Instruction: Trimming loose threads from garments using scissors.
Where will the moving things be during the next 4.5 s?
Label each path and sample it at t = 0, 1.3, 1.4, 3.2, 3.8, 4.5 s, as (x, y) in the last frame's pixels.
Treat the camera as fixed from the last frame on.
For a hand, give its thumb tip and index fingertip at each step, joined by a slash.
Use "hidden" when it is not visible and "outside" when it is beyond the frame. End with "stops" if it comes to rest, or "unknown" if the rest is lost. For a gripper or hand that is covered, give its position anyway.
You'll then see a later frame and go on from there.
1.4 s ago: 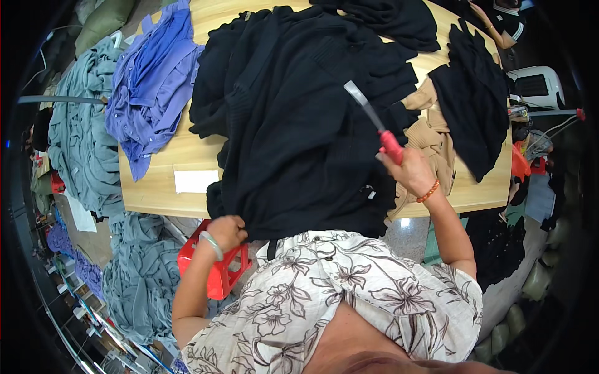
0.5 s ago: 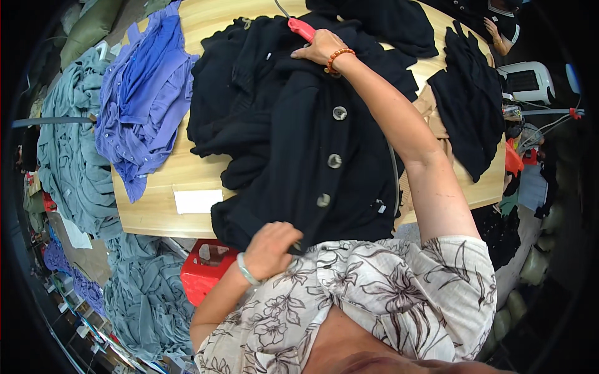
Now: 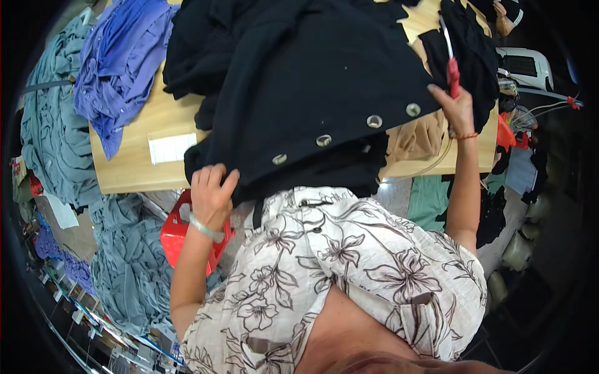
red air blow gun: (453, 75) (355, 184) (360, 182) (395, 186) (391, 176) (407, 172)
black buttoned cardigan: (314, 103) (292, 126) (293, 125) (330, 85) (316, 75) (296, 93)
left hand: (228, 187)/(235, 171) (275, 174)/(268, 159) (281, 171)/(274, 154) (358, 127)/(358, 118) (352, 130)/(352, 124) (376, 125)/(379, 118)
right hand: (431, 88)/(440, 94) (360, 192)/(353, 179) (366, 191)/(361, 178) (396, 197)/(398, 187) (393, 188)/(395, 183) (401, 180)/(404, 173)

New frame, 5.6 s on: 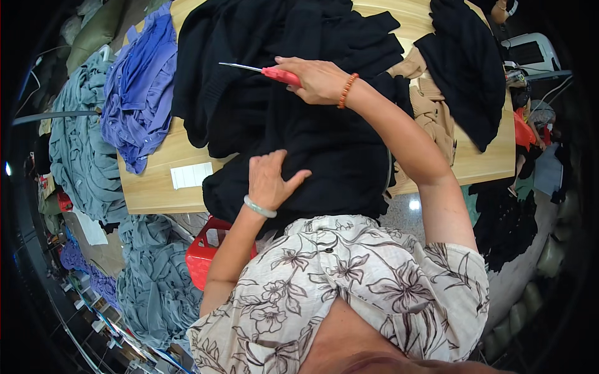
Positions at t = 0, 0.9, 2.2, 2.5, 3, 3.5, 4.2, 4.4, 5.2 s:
red air blow gun: (280, 76) (349, 105) (302, 74) (409, 110) (402, 86) (439, 116) (404, 167) (366, 180) (356, 190)
black buttoned cardigan: (314, 173) (282, 172) (349, 176) hidden hidden hidden hidden hidden hidden
black buttoned cardigan: (281, 42) (281, 42) (269, 123) (299, 158) (302, 144) (312, 136) (303, 129) stops
left hand: (308, 174)/(286, 153) (354, 175)/(357, 144) (255, 244)/(270, 229) (245, 278)/(254, 267) (224, 199)/(230, 191) (385, 165)/(394, 140) (382, 157)/(383, 124) (384, 155)/(385, 122) (278, 199)/(261, 174)
right hand: (292, 87)/(276, 66) (353, 111)/(335, 91) (339, 97)/(318, 72) (431, 141)/(422, 119) (411, 111)/(413, 97) (437, 132)/(445, 121) (415, 183)/(416, 167) (386, 192)/(381, 177) (374, 200)/(367, 185)

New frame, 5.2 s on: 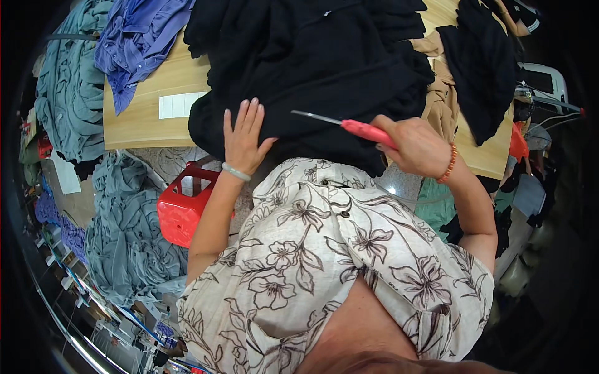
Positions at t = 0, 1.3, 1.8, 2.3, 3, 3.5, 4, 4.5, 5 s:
red air blow gun: (366, 132) (320, 132) (409, 86) (386, 29) outside outside outside (459, 121) (362, 149)
black buttoned cardigan: (309, 79) (314, 81) (303, 75) (281, 57) (294, 36) (297, 85) (303, 47) (314, 76) (308, 77)
left hand: (273, 137)/(261, 105) (226, 138)/(224, 131) (228, 40)/(223, 44) (208, 26)/(209, 25) (266, 91)/(270, 84) (291, 131)/(297, 110) (232, 129)/(242, 109) (263, 138)/(262, 122) (260, 136)/(255, 129)
right hand: (383, 146)/(378, 129) (346, 148)/(345, 137) (406, 95)/(416, 99) (381, 40)/(387, 49) outside/(388, 6) (232, 23)/outside outside (453, 128)/(461, 131) (373, 158)/(372, 145)

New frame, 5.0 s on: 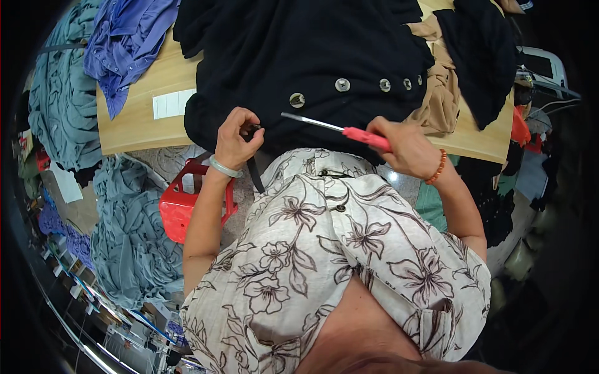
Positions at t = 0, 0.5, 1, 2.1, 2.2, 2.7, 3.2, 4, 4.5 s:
red air blow gun: (365, 137) (384, 139) (384, 140) (408, 153) (414, 155) (417, 159) (414, 154) (374, 131) (374, 131)
small thread snips: hidden hidden hidden (462, 117) (462, 117) (462, 117) (462, 117) (462, 117) (445, 115)
black buttoned cardigan: (304, 65) (306, 61) (314, 56) (336, 44) (341, 43) (332, 42) (341, 43) (363, 26) (359, 39)
left hand: (259, 130)/(253, 122) (297, 113)/(291, 92) (288, 110)/(289, 100) (333, 89)/(331, 83) (341, 79)/(343, 71) (350, 75)/(351, 72) (352, 79)/(353, 79) (346, 65)/(345, 66) (355, 73)/(353, 73)
right hand: (376, 146)/(375, 133) (393, 151)/(384, 131) (383, 153)/(383, 138) (400, 167)/(397, 151) (405, 168)/(403, 148) (411, 173)/(409, 154) (407, 168)/(406, 149) (351, 113)/(354, 102) (442, 115)/(445, 117)

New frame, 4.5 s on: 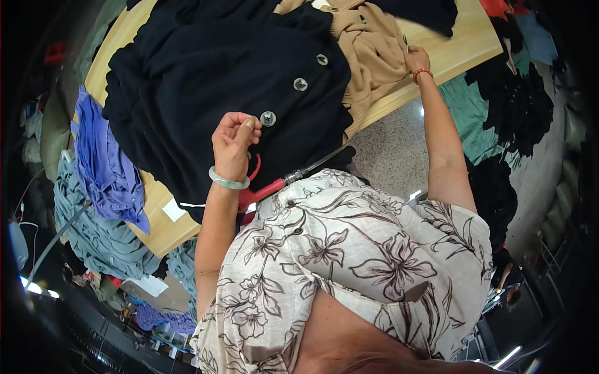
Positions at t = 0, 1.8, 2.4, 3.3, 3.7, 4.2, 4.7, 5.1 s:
red air blow gun: (256, 194) (256, 194) (256, 194) (267, 192) (310, 176) (350, 154) (372, 137) (379, 124)
small thread snips: (406, 45) (263, 110) (419, 54) (414, 45) stops
black buttoned cardigan: (225, 93) (215, 97) (225, 97) (225, 97) (225, 97) (216, 95) (203, 88) (204, 88)
left hand: (250, 118)/(250, 118) (256, 114)/(256, 112) (137, 182)/(140, 185) (230, 207)/(222, 202) (272, 177)/(265, 162) (272, 122)/(266, 111) (288, 86)/(284, 71) (312, 68)/(308, 54)
right hand: (402, 48)/(408, 46) (277, 121)/(282, 112) (414, 54)/(418, 50) (386, 75)/(381, 54) (319, 172)/(299, 144) (360, 160)/(364, 154) (378, 149)/(376, 136) (378, 133)/(379, 120)

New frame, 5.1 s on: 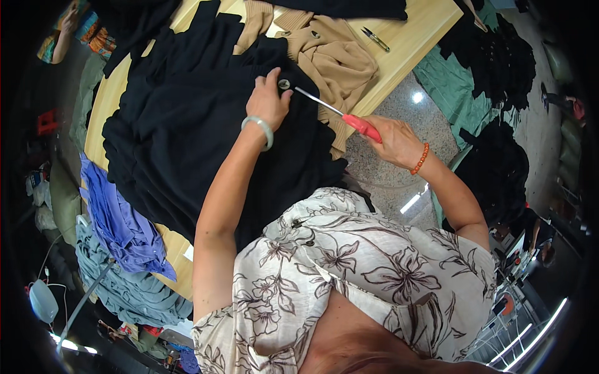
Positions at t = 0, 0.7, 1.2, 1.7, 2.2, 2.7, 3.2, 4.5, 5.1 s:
red air blow gun: (361, 127) (368, 100) (232, 115) (144, 190) (192, 141) (139, 158) (250, 169) (239, 181) (255, 191)
black buttoned cardigan: (197, 136) (211, 185) (211, 185) (241, 155) (246, 145) (239, 149) (259, 163) (263, 198) (273, 202)
left hand: (288, 92)/(280, 81) (257, 161)/(232, 153) (247, 249)/(236, 246) (254, 239)/(252, 235) (253, 228)/(257, 210) (262, 226)/(262, 212) (263, 221)/(264, 208) unknown
right hand: (363, 136)/(361, 123) (359, 113)/(346, 98) (236, 129)/(211, 128) (153, 176)/(142, 177) (197, 142)/(176, 151) (144, 139)/(135, 149) (252, 182)/(224, 181) (254, 200)/(229, 185) (275, 212)/(238, 196)

